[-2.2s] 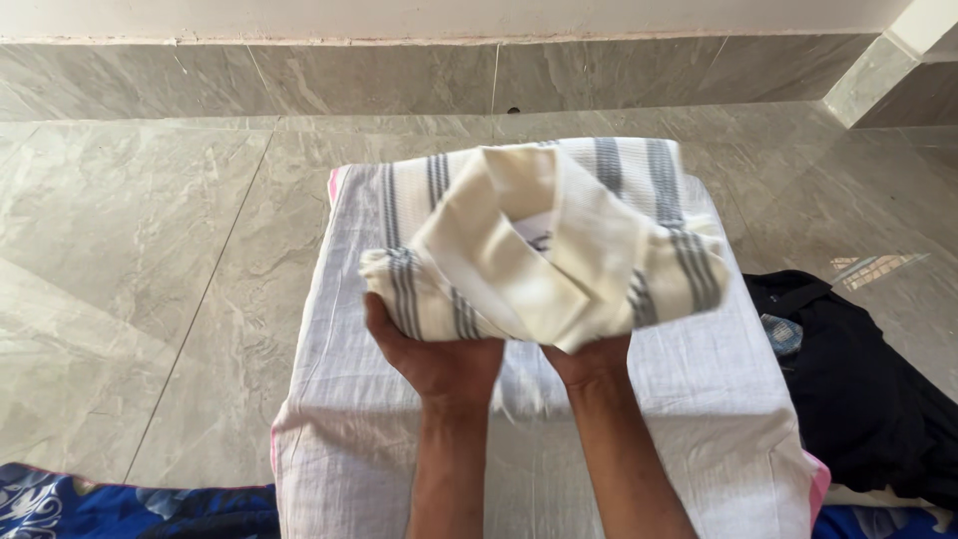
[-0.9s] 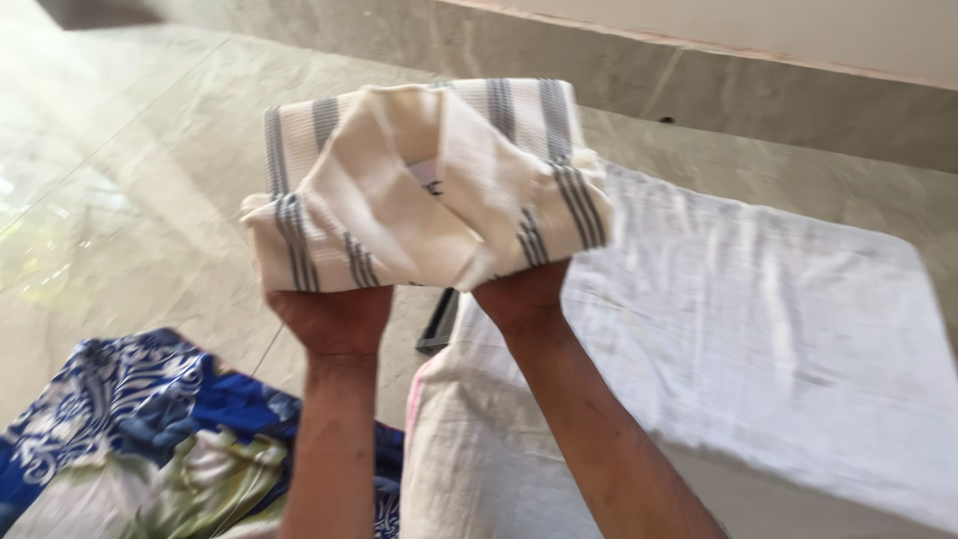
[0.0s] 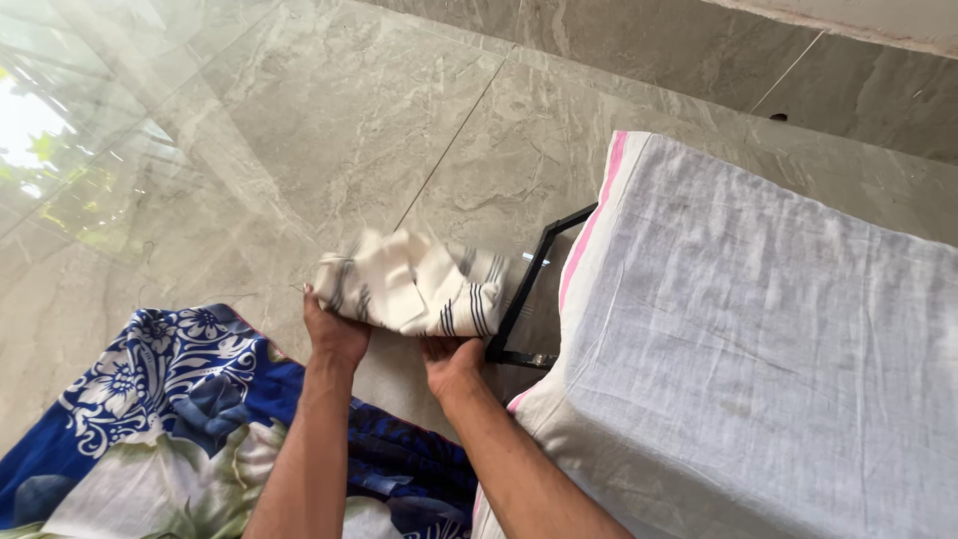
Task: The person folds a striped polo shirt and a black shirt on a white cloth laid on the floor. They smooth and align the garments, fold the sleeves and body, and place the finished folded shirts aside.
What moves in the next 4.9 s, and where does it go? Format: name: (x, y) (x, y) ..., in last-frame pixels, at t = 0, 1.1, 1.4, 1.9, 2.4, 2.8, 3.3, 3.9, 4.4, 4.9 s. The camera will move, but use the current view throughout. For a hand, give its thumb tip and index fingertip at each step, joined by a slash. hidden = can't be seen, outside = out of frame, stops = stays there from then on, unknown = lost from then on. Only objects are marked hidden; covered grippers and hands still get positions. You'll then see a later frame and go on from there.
left hand: (304, 279)/(345, 261) (420, 334)/(397, 302) (410, 307)/(383, 282) (570, 190)/(541, 160) (863, 278)/(818, 239) outside/(913, 267) outside outside outside outside
right hand: (473, 318)/(451, 308) (436, 378)/(449, 322) (409, 329)/(422, 294) (635, 268)/(661, 202) (876, 343)/(910, 290) outside outside outside outside outside

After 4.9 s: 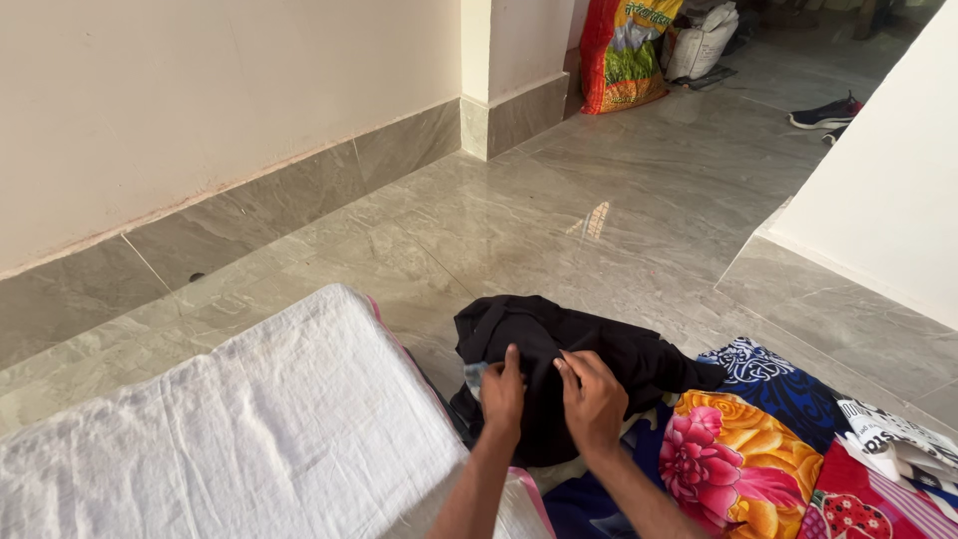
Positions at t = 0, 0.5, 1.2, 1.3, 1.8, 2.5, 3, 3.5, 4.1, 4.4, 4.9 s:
plain black polo shirt: (543, 362) (543, 364) (486, 294) (469, 292) (346, 335) (229, 448) (199, 515) (222, 516) (251, 509) (276, 501) (227, 519)
left hand: (518, 350)/(512, 366) (550, 349)/(550, 302) (341, 222)/(375, 210) (301, 227)/(350, 215) (158, 269)/(187, 263) outside outside outside (100, 474)/(86, 436) (76, 504)/(77, 444) (81, 447)/(67, 394)
right hand: (559, 362)/(563, 358) (593, 357)/(580, 361) (545, 160)/(518, 176) (511, 129)/(484, 153) (294, 257)/(283, 267) (219, 387)/(205, 333) (103, 522)/(53, 473) (250, 450)/(208, 427) (226, 453)/(212, 394) (240, 412)/(240, 414) (110, 411)/(104, 391)

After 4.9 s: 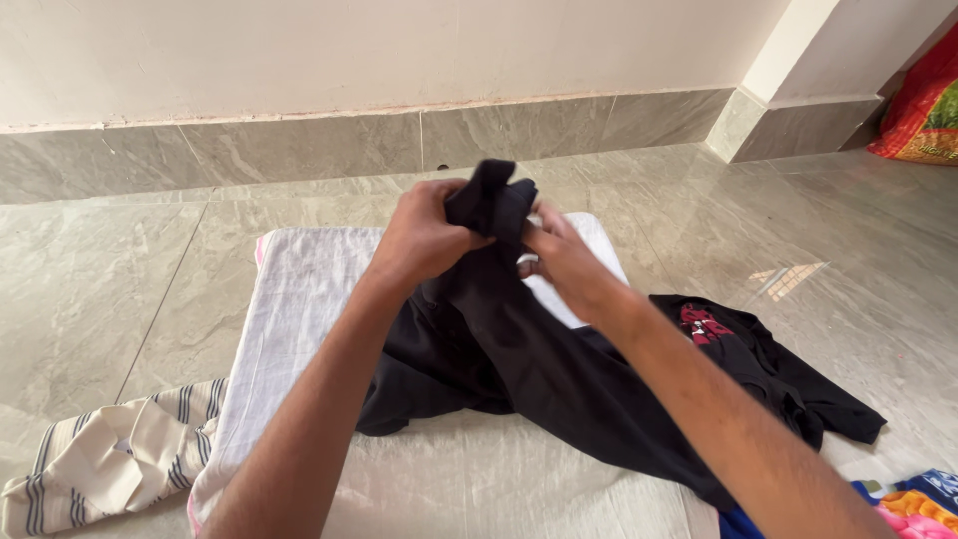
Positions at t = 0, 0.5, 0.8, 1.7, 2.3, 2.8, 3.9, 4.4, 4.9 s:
plain black polo shirt: (506, 347) (509, 326) (551, 325) (497, 325) (422, 313) (381, 294) (344, 199) (297, 191) (333, 100)
left hand: (490, 239)/(483, 200) (446, 221)/(441, 173) (525, 297)/(518, 221) (440, 275)/(427, 245) (342, 196)/(339, 199) (277, 231)/(265, 186) (62, 107)/(73, 163) outside/(6, 84) (32, 8)/(53, 4)
right hand: (509, 225)/(496, 209) (606, 317)/(599, 332) (580, 250)/(576, 249) (505, 255)/(499, 263) (366, 195)/(356, 191) (339, 188)/(343, 186) (491, 81)/(509, 85) (362, 40)/(350, 65) (446, 34)/(442, 43)

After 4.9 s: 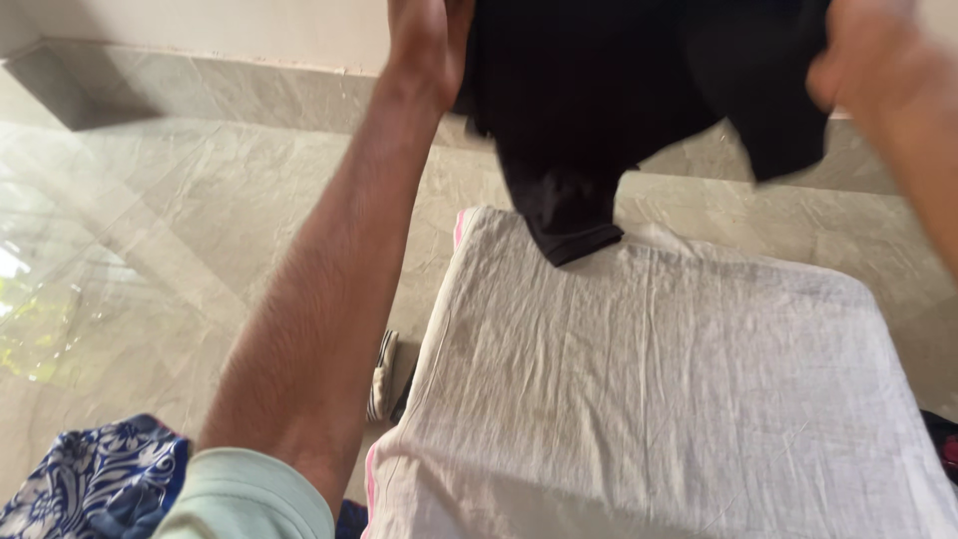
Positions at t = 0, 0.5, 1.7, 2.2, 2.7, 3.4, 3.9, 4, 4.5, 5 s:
plain black polo shirt: (614, 82) (617, 184) (687, 203) (653, 215) (643, 198) (665, 149) (659, 284) (653, 289) (651, 285) (632, 305)
left hand: outside (493, 89)/(464, 102) (509, 115)/(459, 136) (467, 159)/(453, 148) (446, 141)/(430, 125) (501, 76)/(518, 65) (432, 277)/(437, 262) (434, 297)/(438, 283) (437, 322)/(433, 307) (404, 311)/(367, 335)
right hand: (775, 30)/(757, 39) (748, 165)/(737, 168) (853, 196)/(872, 203) (825, 217)/(856, 225) (860, 213)/(889, 231) (902, 72)/(833, 61) (900, 410)/(891, 365) (891, 431)/(882, 383) (907, 416)/(917, 368) outside

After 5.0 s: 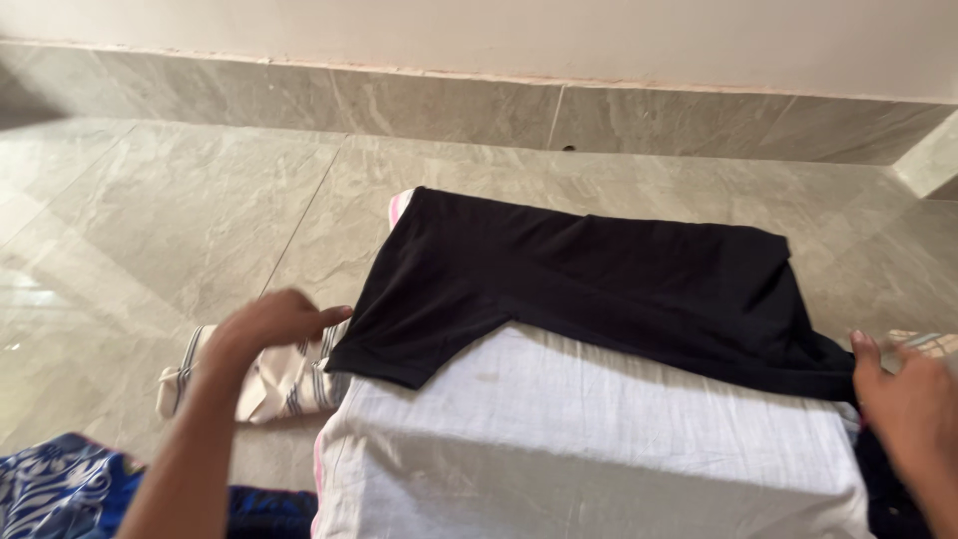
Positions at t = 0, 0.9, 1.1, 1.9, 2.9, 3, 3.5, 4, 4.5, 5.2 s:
plain black polo shirt: (576, 281) (583, 271) (579, 278) (574, 285) (590, 270) (590, 272) (582, 268) (587, 283) (580, 283) (611, 279)
left hand: (346, 313)/(312, 341) (351, 222)/(365, 235) (373, 264)/(372, 287) (354, 345)/(331, 296) (525, 330)/(529, 311) (526, 330)/(529, 311) (526, 327)/(530, 310) (519, 322)/(519, 298) (370, 324)/(329, 318) (396, 309)/(410, 298)
right hand: (866, 352)/(890, 368) (808, 254)/(817, 260) (795, 269)/(805, 272) (785, 284)/(797, 285) (814, 204)/(802, 227) (814, 219)/(810, 246) (810, 273)/(831, 280) (831, 355)/(832, 343) (797, 381)/(816, 354) (859, 354)/(866, 336)

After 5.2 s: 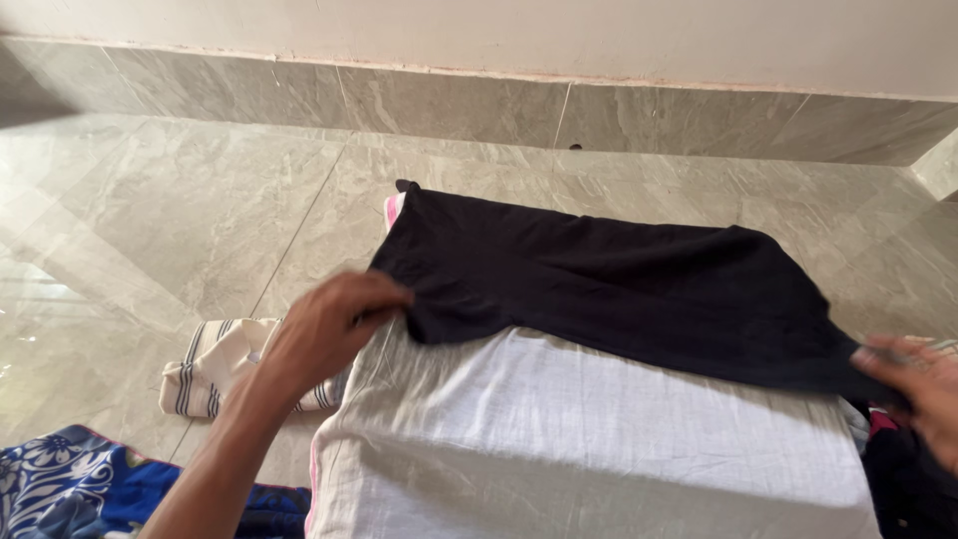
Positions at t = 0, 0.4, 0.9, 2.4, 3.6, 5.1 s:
plain black polo shirt: (606, 284) (606, 174) (609, 130) (586, 271) (579, 279) (569, 271)
left hand: (386, 314)/(401, 303) (396, 62)/(392, 38) (379, 6)/outside (343, 365)/(365, 335) (419, 386)/(409, 381) (390, 337)/(395, 291)
right hand: (859, 362)/(867, 344) (912, 116)/(908, 107) (876, 73)/(886, 51) (863, 373)/(867, 357) (484, 394)/(469, 363) (455, 359)/(450, 332)

